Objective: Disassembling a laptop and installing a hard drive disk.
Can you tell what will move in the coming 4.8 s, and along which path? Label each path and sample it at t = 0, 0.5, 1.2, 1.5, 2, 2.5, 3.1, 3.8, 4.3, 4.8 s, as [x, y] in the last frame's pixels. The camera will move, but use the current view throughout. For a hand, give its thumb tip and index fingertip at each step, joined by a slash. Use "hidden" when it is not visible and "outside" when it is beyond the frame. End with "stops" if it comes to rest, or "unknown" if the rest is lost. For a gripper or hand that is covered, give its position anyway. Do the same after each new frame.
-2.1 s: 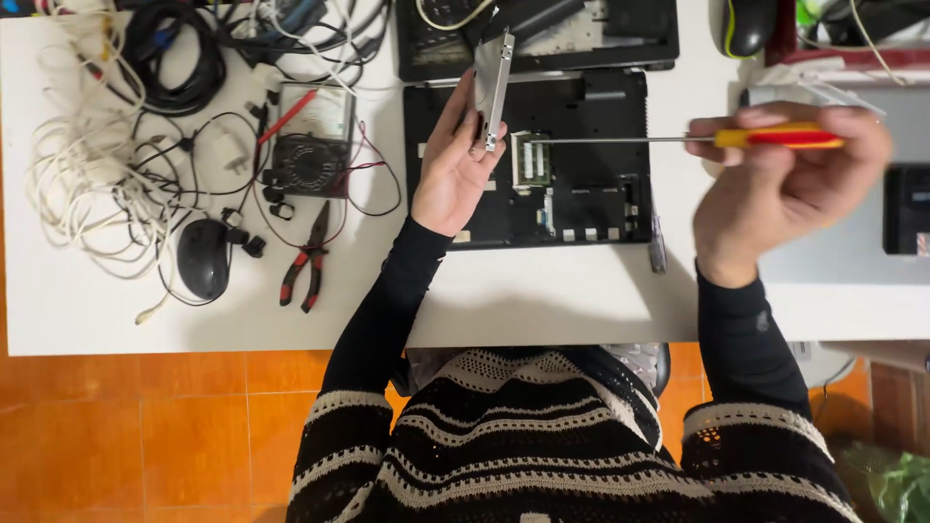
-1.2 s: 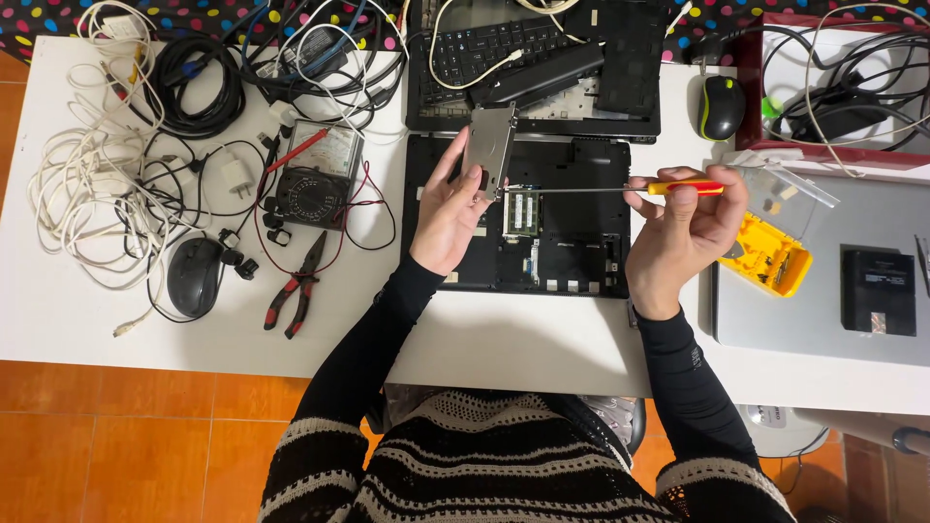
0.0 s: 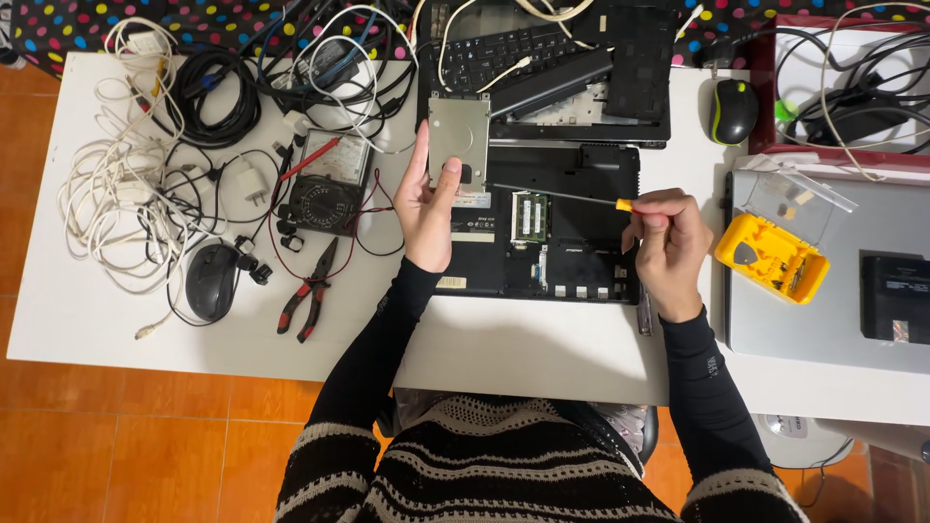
red and yellow screwdriver: [622, 205] [627, 180] [569, 167] [566, 160] [558, 170] [559, 173] [558, 172] [558, 182] [548, 208] [546, 206]
metal drive caddy: [459, 141] [486, 141] [502, 145] [493, 149] [490, 148] [491, 148] [490, 151] stops
silver Transcend SSD: [459, 147] [489, 144] [505, 146] [496, 151] [493, 150] [494, 150] [493, 153] stops
left hand: [457, 165]/[427, 123] [467, 165]/[463, 130] [471, 170]/[484, 141] [465, 174]/[479, 146] [460, 172]/[475, 144] [460, 172]/[476, 145] stops
right hand: [649, 205]/[642, 206] [652, 185]/[656, 161] [575, 173]/[573, 130] [567, 166]/[568, 121] [551, 186]/[559, 142] [553, 183]/[559, 149] [552, 181]/[553, 140] [560, 192]/[559, 153] [535, 231]/[544, 190] [540, 216]/[543, 189]

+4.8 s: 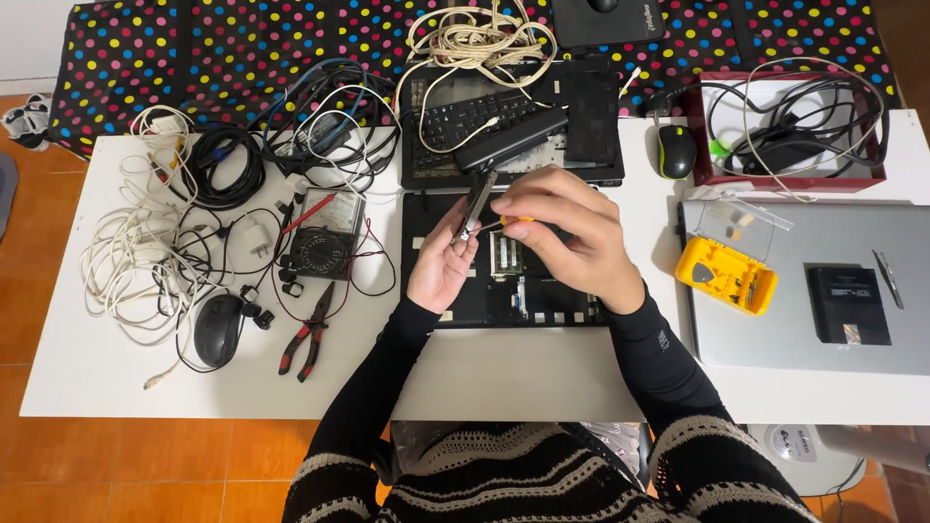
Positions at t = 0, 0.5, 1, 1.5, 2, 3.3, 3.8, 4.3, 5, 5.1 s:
red and yellow screwdriver: [509, 221] [516, 205] [518, 202] [517, 203] [526, 191] [528, 184] [524, 188] [525, 192] stops
right hand: [506, 230]/[504, 207] [513, 216]/[511, 183] [510, 215]/[511, 182] [516, 211]/[512, 182] [518, 207]/[525, 172] [528, 190]/[525, 157] [524, 195]/[526, 162] [522, 204]/[525, 170] [521, 210]/[522, 165] [518, 212]/[521, 178]

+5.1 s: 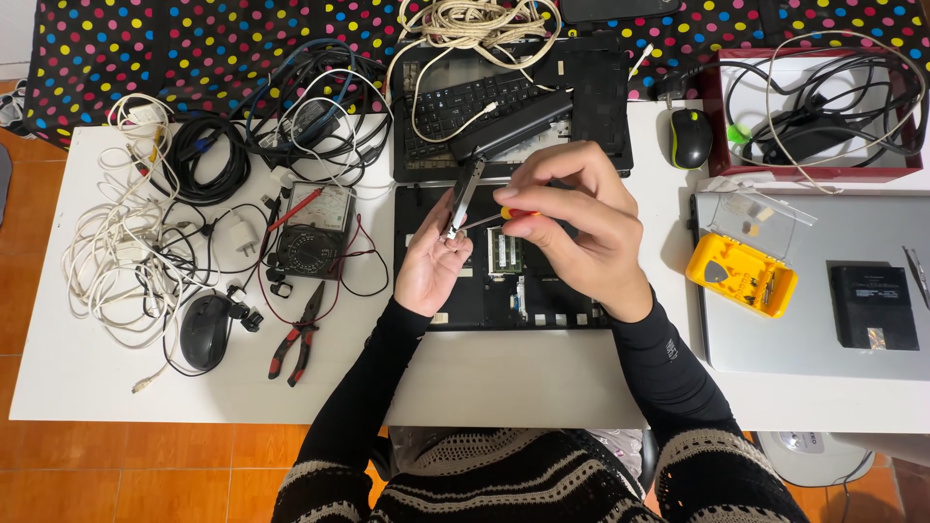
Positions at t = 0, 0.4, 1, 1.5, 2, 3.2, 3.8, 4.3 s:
red and yellow screwdriver: [509, 214] [510, 211] [506, 216] [505, 214] [505, 210] [512, 188] [507, 199] [509, 197]
right hand: [505, 232]/[509, 194] [516, 221]/[510, 183] [501, 235]/[500, 190] [496, 234]/[497, 190] [501, 223]/[499, 181] [516, 193]/[511, 156] [507, 207]/[505, 168] [503, 211]/[503, 170]

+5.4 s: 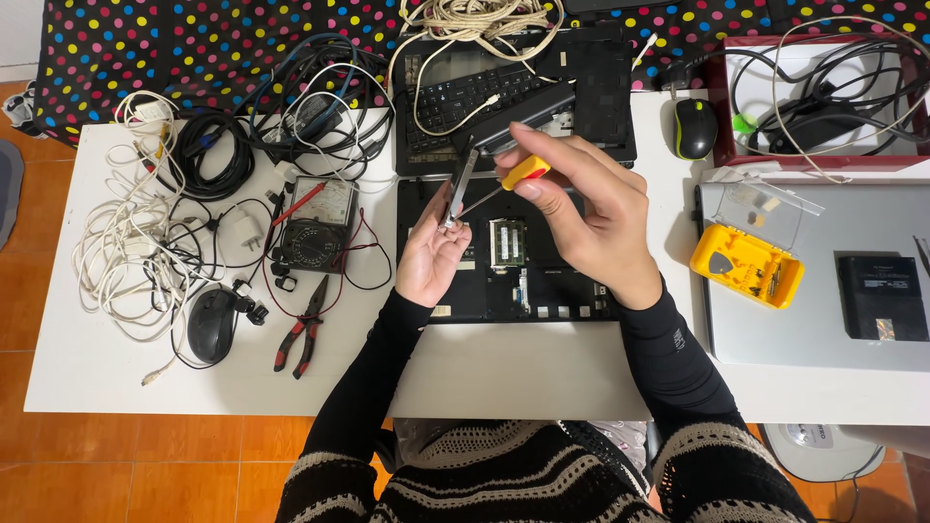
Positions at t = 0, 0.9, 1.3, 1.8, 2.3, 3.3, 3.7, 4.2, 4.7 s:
red and yellow screwdriver: [514, 179] [602, 142] [840, 206] outside outside outside [909, 299] [655, 272] [633, 274]
metal drive caddy: [459, 186] [465, 191] [479, 190] [479, 189] [479, 189] [479, 196] [487, 204] [478, 213] [476, 215]
silver Transcend SSD: [461, 187] [467, 192] [480, 191] [479, 190] [479, 190] [479, 197] [491, 205] [479, 213] [481, 218]
left hand: [436, 210]/[450, 182] [443, 216]/[456, 192] [457, 217]/[469, 189] [462, 208]/[472, 182] [461, 207]/[471, 182] [458, 213]/[471, 189] [464, 217]/[474, 188] [444, 216]/[476, 195] [452, 221]/[491, 220]
right hand: [516, 186]/[518, 131] [620, 142]/[641, 102] outside outside outside outside outside [658, 292]/[671, 295] [641, 309]/[637, 288]

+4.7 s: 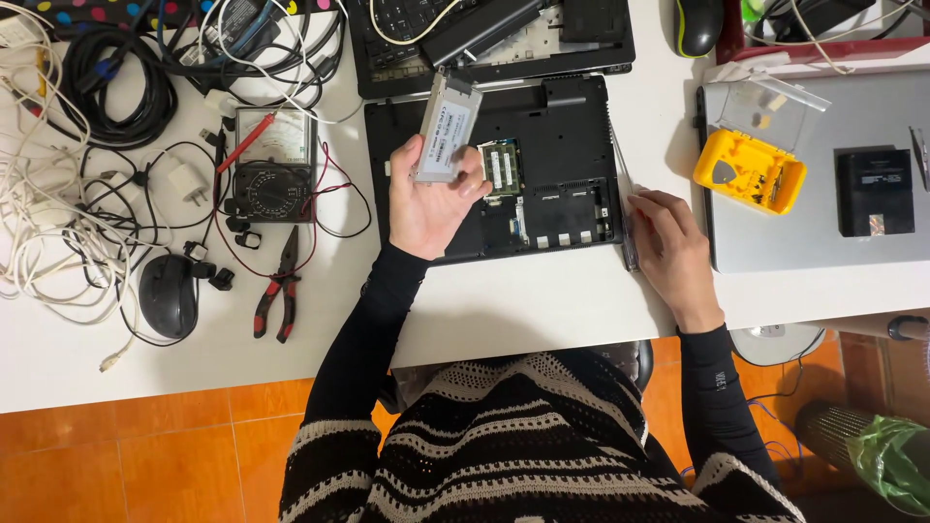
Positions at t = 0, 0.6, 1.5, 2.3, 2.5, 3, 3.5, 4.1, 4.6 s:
metal drive caddy: [443, 128] [477, 141] [498, 158] [497, 159] [494, 159] [492, 162] [494, 162] [482, 154] [477, 140]
silver Transcend SSD: [449, 131] [482, 142] [507, 161] [504, 163] [502, 164] [503, 166] [506, 167] [516, 161] [578, 121]
left hand: [413, 138]/[463, 133] [441, 144]/[501, 137] [480, 165]/[520, 161] [480, 163]/[518, 167] [476, 162]/[515, 165] [478, 164]/[512, 160] [480, 168]/[499, 138] [475, 169]/[492, 141] [439, 144]/[491, 126]
right hand: [635, 221]/[632, 200] [495, 221]/[528, 103] [494, 212]/[523, 108] [492, 214]/[521, 121] [490, 217]/[519, 123] [490, 220]/[520, 125] [493, 222]/[521, 126] [499, 220]/[541, 131] [595, 163]/[617, 68]

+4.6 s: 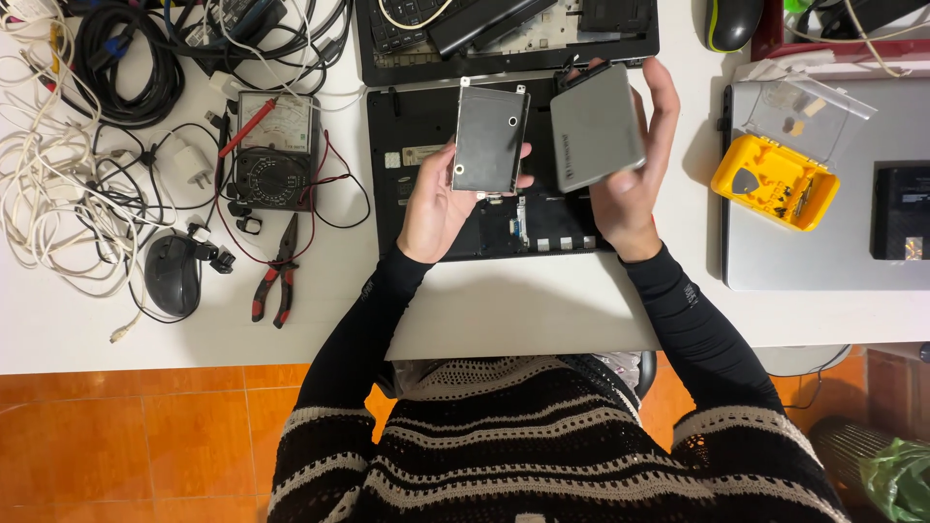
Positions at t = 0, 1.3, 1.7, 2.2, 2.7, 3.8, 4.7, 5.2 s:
metal drive caddy: [488, 138] [299, 269] [313, 301] [290, 278] [268, 270] [268, 258] stops
silver Transcend SSD: [597, 128] [553, 87] [552, 80] [556, 92] [547, 96] [537, 108] [512, 107] [541, 122]
red and black pliers: [279, 269] [279, 269] [279, 269] [231, 259] [210, 252] [203, 257] [252, 245] [252, 245]
left hand: [447, 143]/[505, 124] [278, 300]/[284, 287] [306, 294]/[300, 283] [303, 272]/[253, 262] [303, 264]/[235, 252] [230, 274]/[204, 267] [338, 260]/[282, 231] [305, 291]/[266, 261]
right hand: [610, 178]/[646, 70] [585, 91]/[556, 84] [577, 80]/[551, 76] [579, 85]/[551, 76] [576, 92]/[542, 74] [576, 106]/[533, 84] [517, 151]/[543, 64] [578, 107]/[539, 69]

